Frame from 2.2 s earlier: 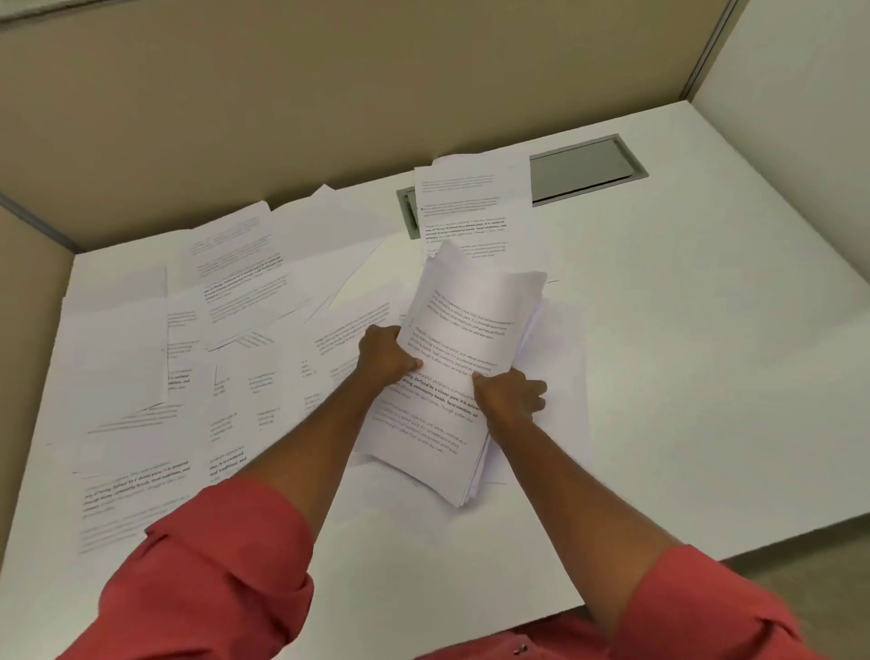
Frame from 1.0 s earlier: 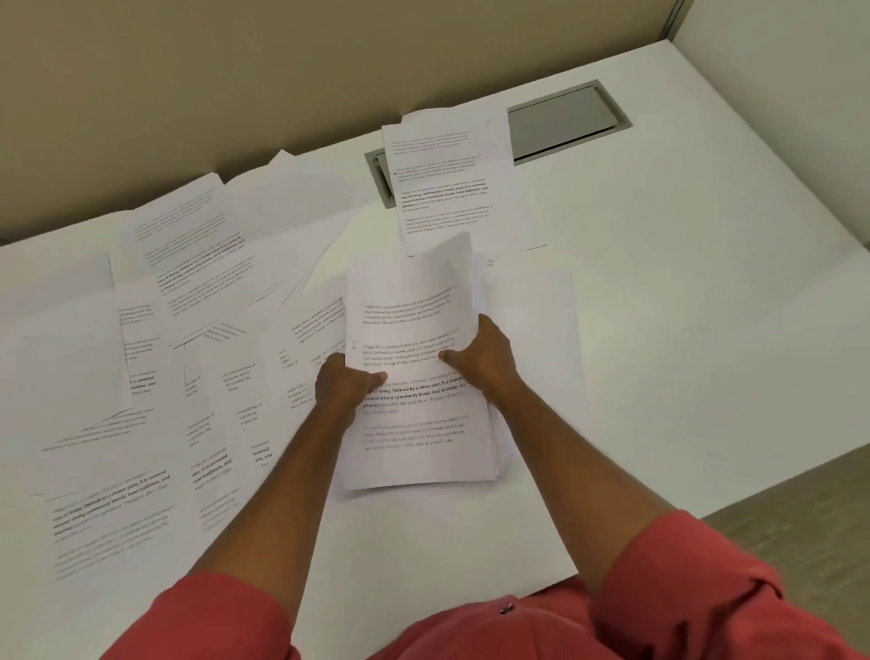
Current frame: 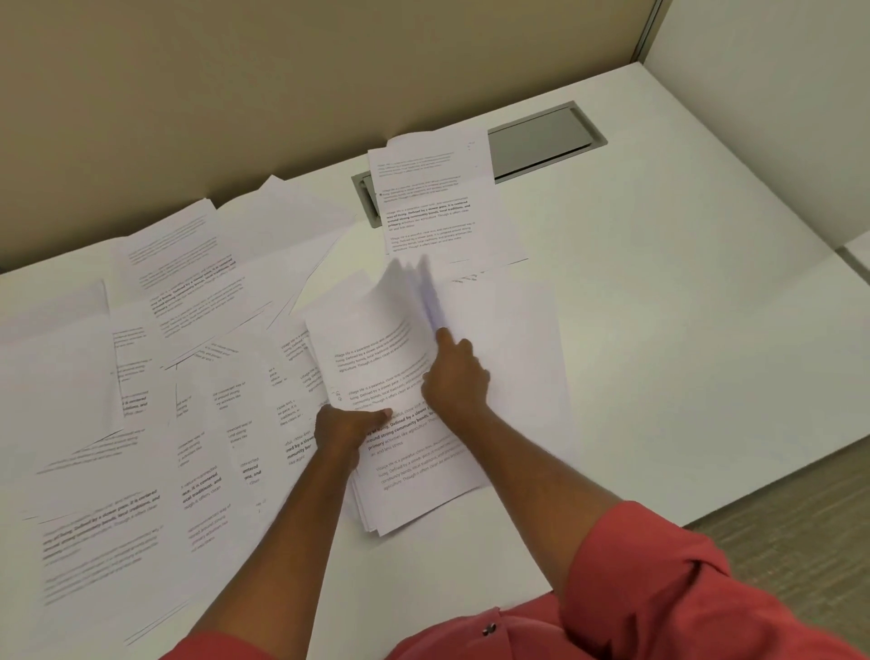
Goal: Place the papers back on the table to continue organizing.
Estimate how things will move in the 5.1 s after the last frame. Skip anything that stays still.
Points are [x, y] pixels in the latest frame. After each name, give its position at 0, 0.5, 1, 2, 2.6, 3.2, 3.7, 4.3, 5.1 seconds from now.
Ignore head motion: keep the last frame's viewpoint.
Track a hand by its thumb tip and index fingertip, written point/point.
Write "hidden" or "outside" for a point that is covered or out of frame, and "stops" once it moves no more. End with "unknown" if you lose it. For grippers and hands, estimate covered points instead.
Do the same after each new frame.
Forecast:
stack of printed white papers: [397, 401] [400, 402] [458, 383] [499, 394] [488, 325] [445, 207] [436, 202] [412, 221] [439, 277]
left hand: [395, 417]/[368, 409] [387, 413]/[369, 394] [425, 390]/[415, 367] [469, 399]/[432, 365] [455, 317]/[439, 304] [422, 197]/[390, 200] [410, 191]/[379, 194] [396, 212]/[381, 208] [416, 257]/[387, 238]
right hand: [434, 366]/[436, 335] [424, 370]/[474, 334] [492, 371]/[501, 367] [532, 382]/[552, 371] [512, 320]/[533, 302] [469, 191]/[495, 177] [459, 184]/[468, 176] [426, 203]/[461, 203] [477, 275]/[484, 271]

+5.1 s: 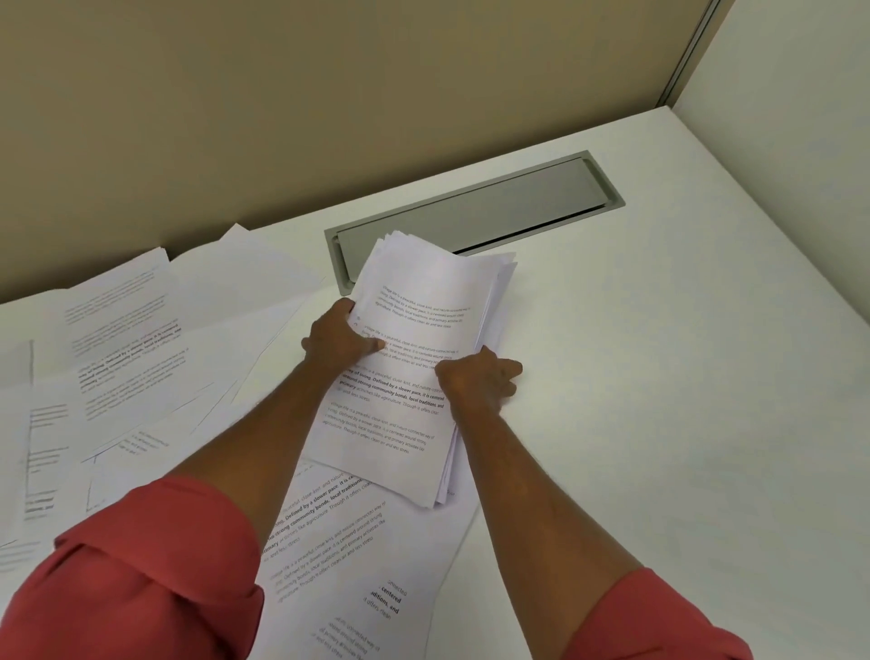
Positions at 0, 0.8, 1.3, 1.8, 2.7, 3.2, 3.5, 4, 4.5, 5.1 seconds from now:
stack of printed white papers: [411, 367] [388, 329] [374, 263] [436, 242] [372, 442] [358, 510] [326, 531] [369, 555] [387, 534] [362, 537]
left hand: [386, 339]/[355, 311] [358, 317]/[329, 287] [344, 273]/[304, 246] [401, 250]/[363, 213] [318, 438]/[312, 432] [324, 521]/[287, 520] [315, 519]/[289, 511] [336, 512]/[310, 451] [356, 490]/[324, 442] [340, 488]/[309, 446]
right hand: [454, 373]/[463, 366] [412, 332]/[425, 316] [414, 272]/[426, 252] [477, 241]/[490, 217] [399, 430]/[412, 412] [387, 463]/[390, 436] [336, 507]/[334, 469] [410, 546]/[461, 524] [427, 541]/[468, 525] [398, 527]/[438, 479]

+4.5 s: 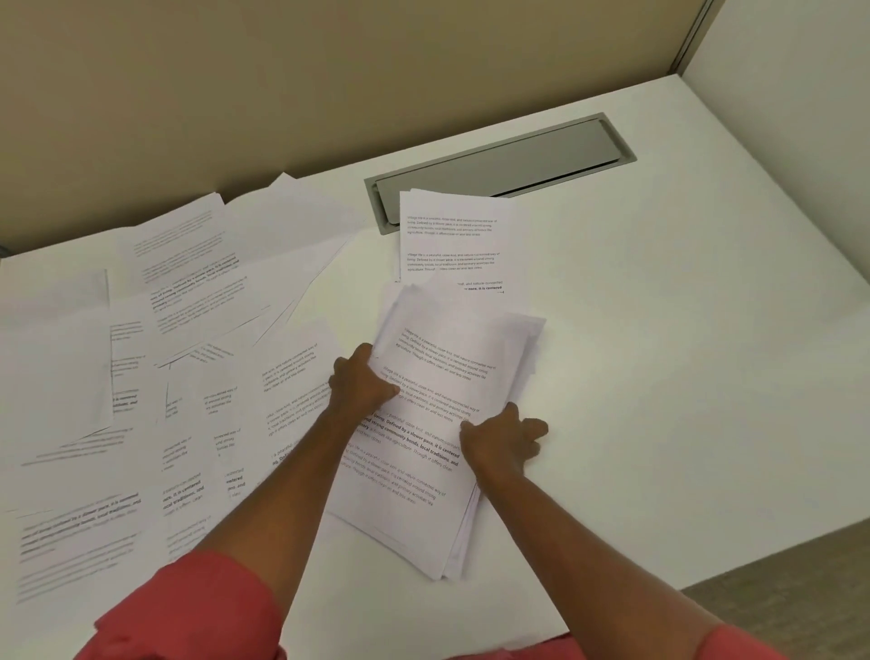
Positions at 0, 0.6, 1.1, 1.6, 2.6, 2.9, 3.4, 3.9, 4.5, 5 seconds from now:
stack of printed white papers: [428, 425] [413, 415] [444, 297] [465, 301] [488, 327] [468, 314] [354, 384] [259, 414] [308, 411] [307, 421]
left hand: [401, 389]/[371, 353] [389, 383]/[361, 352] [404, 301]/[381, 268] [439, 294]/[393, 291] [450, 334]/[434, 322] [422, 336]/[407, 320] [314, 404]/[301, 388] [213, 428]/[201, 411] [267, 439]/[246, 432] [266, 446]/[243, 436]
right hand: [464, 426]/[497, 418] [447, 395]/[479, 363] [483, 286]/[516, 259] [496, 280]/[526, 277] [497, 306]/[530, 301] [479, 289]/[496, 276] [360, 364]/[379, 349] [273, 384]/[294, 370] [320, 374]/[354, 346] [328, 398]/[358, 358]

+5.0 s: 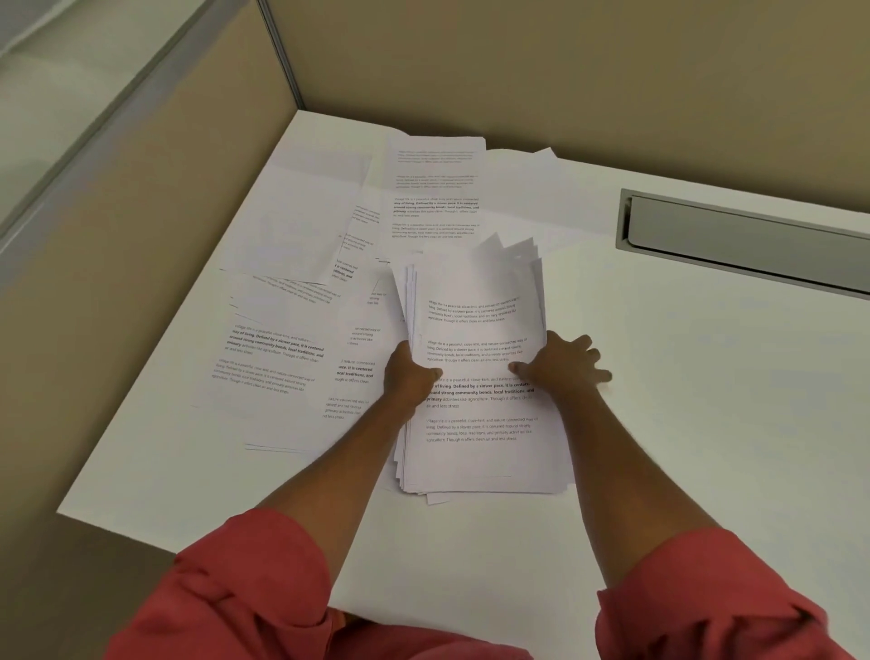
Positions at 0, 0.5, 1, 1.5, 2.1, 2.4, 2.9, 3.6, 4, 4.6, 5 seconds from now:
stack of printed white papers: [480, 374] [482, 398] [575, 431] [586, 479] [575, 453] [530, 407] [374, 286] [297, 236] [296, 227] [373, 205] [432, 220]
left hand: [440, 375]/[421, 354] [442, 394]/[430, 371] [519, 423]/[500, 398] [543, 466]/[537, 428] [537, 440]/[534, 398] [486, 392]/[476, 349] [341, 265]/[331, 236] [270, 223]/[251, 206] [268, 217]/[253, 200] [351, 192]/[324, 177] [406, 220]/[370, 192]
right hand: [511, 366]/[548, 346] [509, 388]/[535, 364] [608, 426]/[609, 393] [630, 490]/[636, 450] [624, 443]/[654, 437] [569, 424]/[579, 393] [405, 300]/[416, 291] [323, 229]/[346, 227] [323, 235]/[332, 229] [404, 197]/[415, 194] [452, 223]/[479, 217]

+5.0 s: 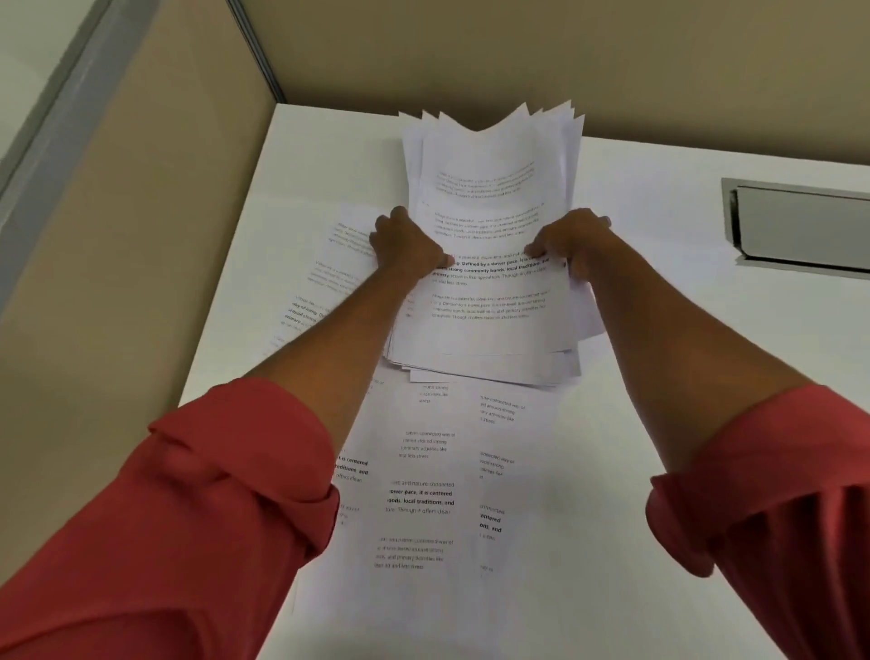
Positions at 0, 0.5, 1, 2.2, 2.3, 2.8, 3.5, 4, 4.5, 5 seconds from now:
stack of printed white papers: [489, 252] [490, 253] [362, 290] [323, 361] [324, 362] [355, 447] [452, 510] [450, 544] [444, 542] [435, 527]
left hand: [457, 256]/[399, 219] [449, 255]/[403, 230] [316, 282]/[322, 276] [304, 338]/[293, 325] [294, 342]/[291, 331] [308, 433]/[309, 413] [407, 494]/[368, 465] [412, 552]/[392, 494] [390, 537]/[376, 491] [375, 529]/[377, 482]
right hand: [520, 256]/[550, 240] [530, 248]/[540, 240] [390, 285]/[394, 267] [374, 368]/[388, 348] [372, 369]/[383, 345] [410, 440]/[419, 402] [507, 496]/[546, 468] [493, 526]/[513, 484] [532, 521]/[543, 480] [540, 502]/[522, 469]

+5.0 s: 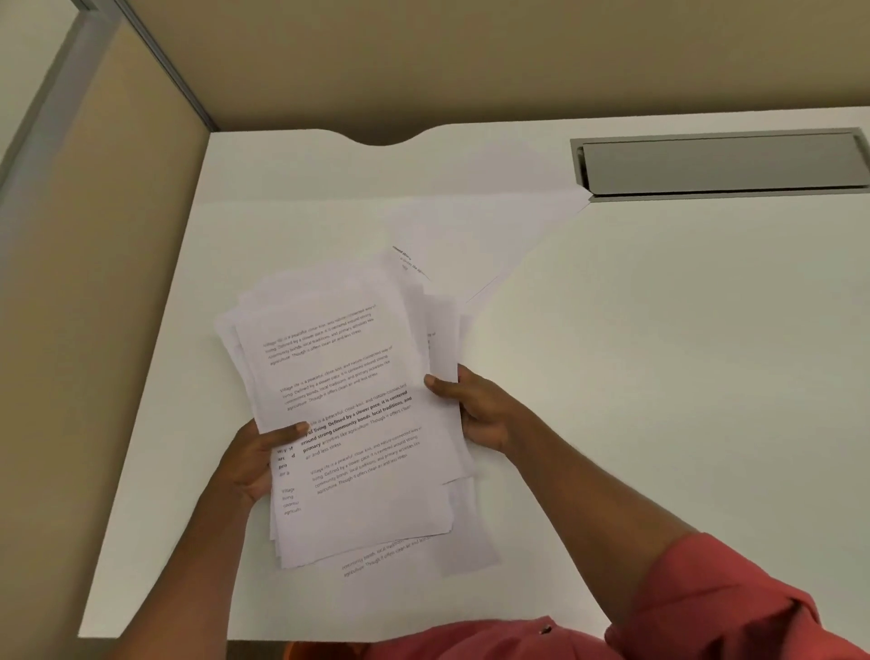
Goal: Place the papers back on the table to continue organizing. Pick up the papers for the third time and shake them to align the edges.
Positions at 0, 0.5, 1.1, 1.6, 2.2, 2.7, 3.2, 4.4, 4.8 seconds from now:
stack of printed white papers: [353, 422] [370, 403] [363, 395] [379, 279] [463, 231] [448, 244] [463, 303] [685, 169] [692, 273]
left hand: [308, 433]/[311, 403] [334, 412]/[328, 384] [321, 401]/[305, 391] [347, 276]/[340, 259] [443, 213]/[424, 198] [422, 227]/[413, 211] [437, 301]/[407, 276] [624, 251]/[616, 223] [656, 342]/[627, 306]
right hand: [423, 382]/[417, 369] [410, 401]/[412, 371] [388, 400]/[397, 344] [412, 310]/[433, 280] [490, 256]/[504, 254] [479, 264]/[510, 259] [497, 287]/[537, 287] [735, 255]/[742, 217] [725, 339]/[745, 288]

